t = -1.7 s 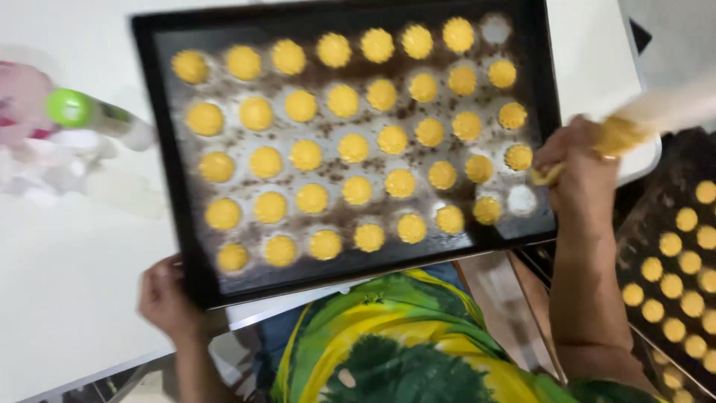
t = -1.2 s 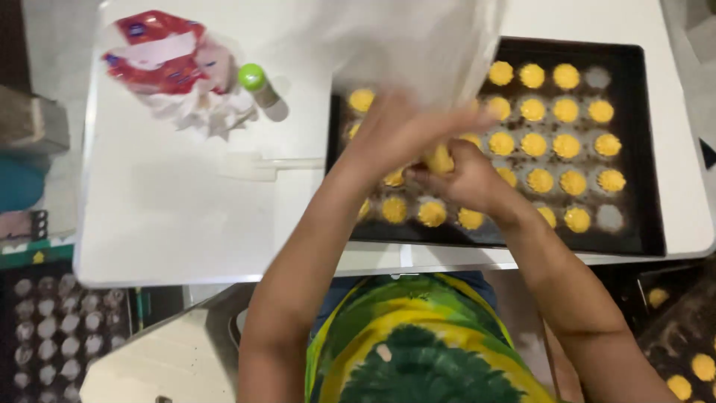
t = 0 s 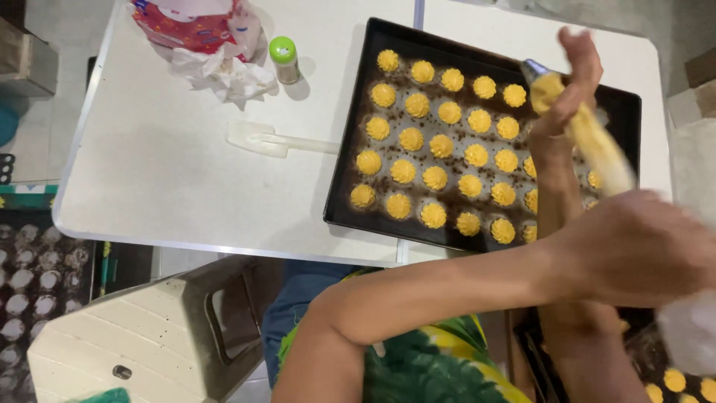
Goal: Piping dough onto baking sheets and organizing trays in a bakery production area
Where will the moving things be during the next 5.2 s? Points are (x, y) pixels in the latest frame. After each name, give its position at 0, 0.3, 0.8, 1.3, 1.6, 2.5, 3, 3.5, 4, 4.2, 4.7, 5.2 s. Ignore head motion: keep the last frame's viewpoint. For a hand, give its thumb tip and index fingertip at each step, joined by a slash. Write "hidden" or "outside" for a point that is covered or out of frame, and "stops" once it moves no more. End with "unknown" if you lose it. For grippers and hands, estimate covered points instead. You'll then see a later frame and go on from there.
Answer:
clear piping bag with metal nozzle and yellow dough: (610, 168) (649, 225) outside (707, 258) (699, 258) (700, 251) outside outside (325, 278) (295, 295) (297, 250) (277, 250)
right hand: (574, 81)/(569, 37) (582, 190)/(575, 195) outside/(691, 247) (671, 240)/(655, 262) (668, 240)/(653, 258) (673, 235)/(658, 255) outside/(698, 257) (703, 249)/(664, 260) (362, 211)/(360, 204) (350, 199)/(338, 174) (339, 130)/(326, 128) (293, 122)/(283, 142)

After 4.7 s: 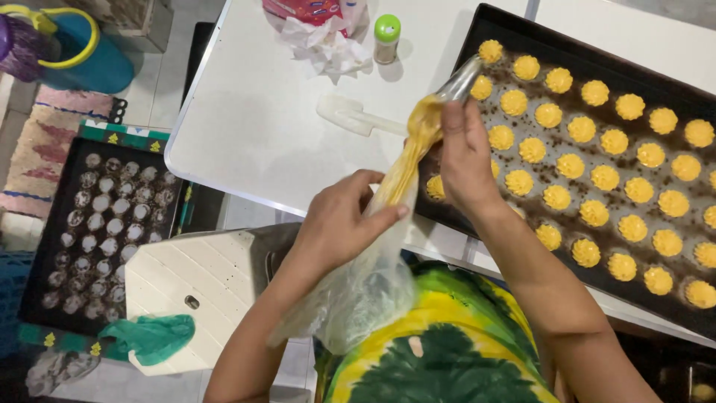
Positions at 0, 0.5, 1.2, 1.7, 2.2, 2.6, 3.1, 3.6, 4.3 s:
clear piping bag with metal nozzle and yellow dough: (386, 218) (367, 214) (329, 216) (316, 192) (337, 190) (320, 182) (320, 177) (319, 176) (317, 168)
translucent white spatula: (369, 120) (369, 120) (369, 120) (369, 120) (363, 113) (349, 150) (322, 116) (307, 116) (327, 167)
left hand: (397, 212)/(384, 176) (341, 217)/(343, 183) (271, 135)/(263, 134) (301, 110)/(276, 122) (324, 164)/(319, 142) (375, 207)/(364, 183) (364, 224)/(373, 194) (366, 227)/(374, 192) (371, 228)/(374, 200)
right hand: (453, 107)/(436, 105) (406, 94)/(389, 113) (348, 191)/(355, 206) (343, 188)/(353, 180) (360, 129)/(363, 94) (332, 162)/(325, 149) (302, 128)/(307, 124) (287, 127)/(294, 122) (309, 175)/(317, 175)

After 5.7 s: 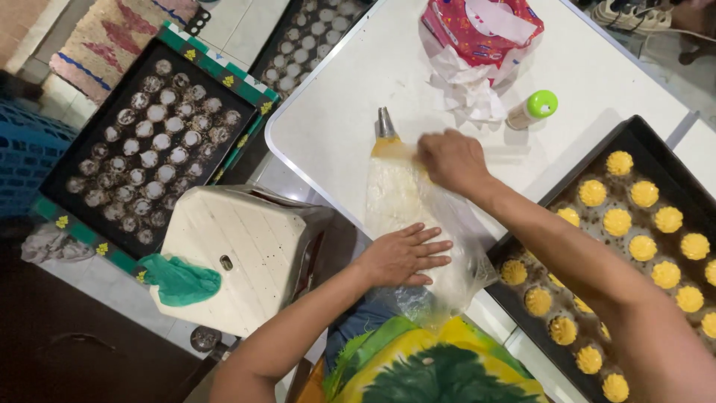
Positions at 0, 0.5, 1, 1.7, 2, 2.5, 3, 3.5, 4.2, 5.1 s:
clear piping bag with metal nozzle and yellow dough: (412, 213) (414, 210) (412, 210) (412, 210) (420, 230) (400, 226) outside outside outside outside
translucent white spatula: (447, 153) (445, 137) (440, 159) (443, 140) (465, 155) (478, 162) stops
left hand: (434, 283)/(451, 260) (434, 284)/(451, 263) (435, 286)/(451, 263) (434, 285)/(449, 265) (424, 217)/(427, 204) (392, 136)/(375, 139) (641, 205)/(602, 245) outside outside outside
right hand: (420, 161)/(428, 156) (420, 149)/(428, 146) (417, 165)/(419, 158) (412, 150)/(420, 145) (465, 153)/(467, 129) (416, 211)/(416, 185) (648, 216)/(678, 202) outside outside outside

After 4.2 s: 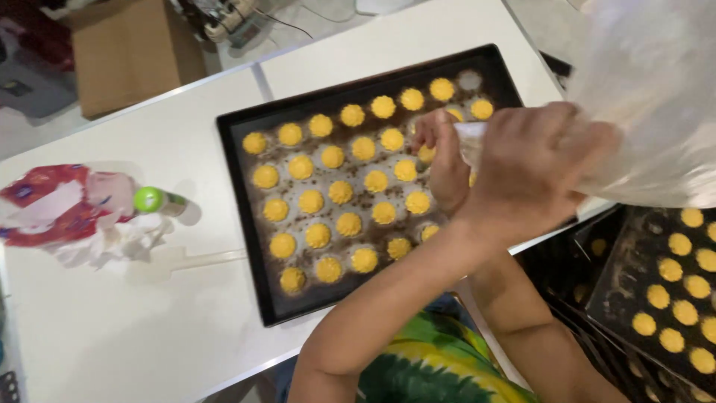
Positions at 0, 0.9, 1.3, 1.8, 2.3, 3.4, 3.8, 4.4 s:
clear piping bag with metal nozzle and yellow dough: (587, 146) (584, 23) (556, 13) (537, 19) (536, 19) (573, 57) (565, 70) (555, 61)
left hand: (594, 156)/(608, 136) (511, 253)/(538, 220) (379, 317)/(376, 302) (385, 323)/(386, 316) (388, 296)/(391, 291) (510, 72)/(521, 73) (511, 75)/(527, 75) (507, 76)/(520, 73)
right hand: (440, 117)/(429, 145) (556, 5)/(533, 23) (530, 2)/(506, 43) (514, 9)/(501, 48) (513, 7)/(508, 46) (532, 50)/(532, 52) (529, 80)/(530, 67) (511, 75)/(511, 66)

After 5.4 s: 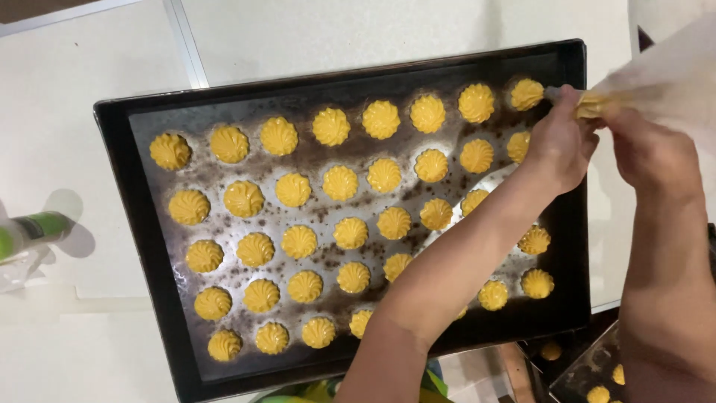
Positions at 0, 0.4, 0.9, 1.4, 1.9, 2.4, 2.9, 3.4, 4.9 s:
clear piping bag with metal nozzle and yellow dough: (666, 84) (677, 115) (673, 101) (694, 73) (680, 70) (698, 68) outside outside outside
left hand: (568, 83)/(589, 95) (567, 83)/(596, 92) (566, 82)/(588, 87) (481, 340)/(501, 355) (364, 345)/(391, 337) (371, 339)/(395, 332) (511, 210)/(503, 182) (589, 79)/(607, 96) outside
right hand: (605, 102)/(616, 84) (581, 107)/(572, 98) (581, 97)/(583, 84) (574, 80)/(572, 96) (556, 73)/(562, 71) (570, 78)/(575, 91) (637, 66)/(651, 42) (606, 142)/(636, 90) outside

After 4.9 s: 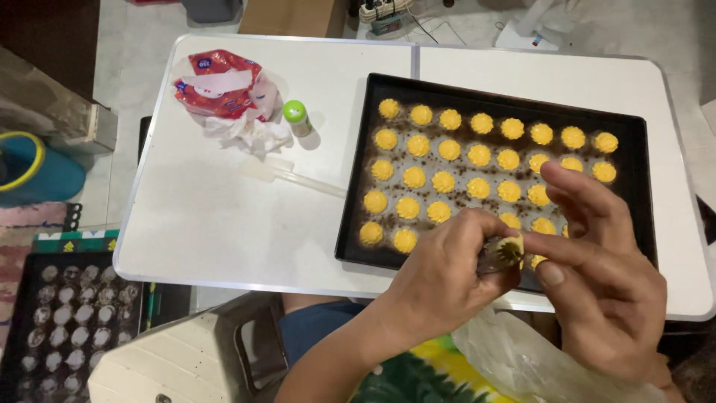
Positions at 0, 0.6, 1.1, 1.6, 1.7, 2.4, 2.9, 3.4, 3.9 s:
clear piping bag with metal nozzle and yellow dough: (509, 341) (333, 355) (284, 319) (289, 310) (288, 314) (140, 272) (261, 350) (251, 324) (320, 377)
left hand: (509, 267)/(497, 233) (204, 303)/(198, 300) (184, 321)/(162, 296) (197, 290)/(180, 255) (213, 290)/(195, 257) (214, 325)/(151, 304) (232, 346)/(212, 332) (213, 339)/(216, 320) outside
right hand: (547, 262)/(524, 236) (295, 167)/(292, 144) (268, 145)/(271, 135) (250, 281)/(230, 296) (267, 303)/(240, 307) (204, 313)/(141, 291) (236, 274)/(232, 258) (261, 306)/(230, 279) (315, 361)/(303, 365)

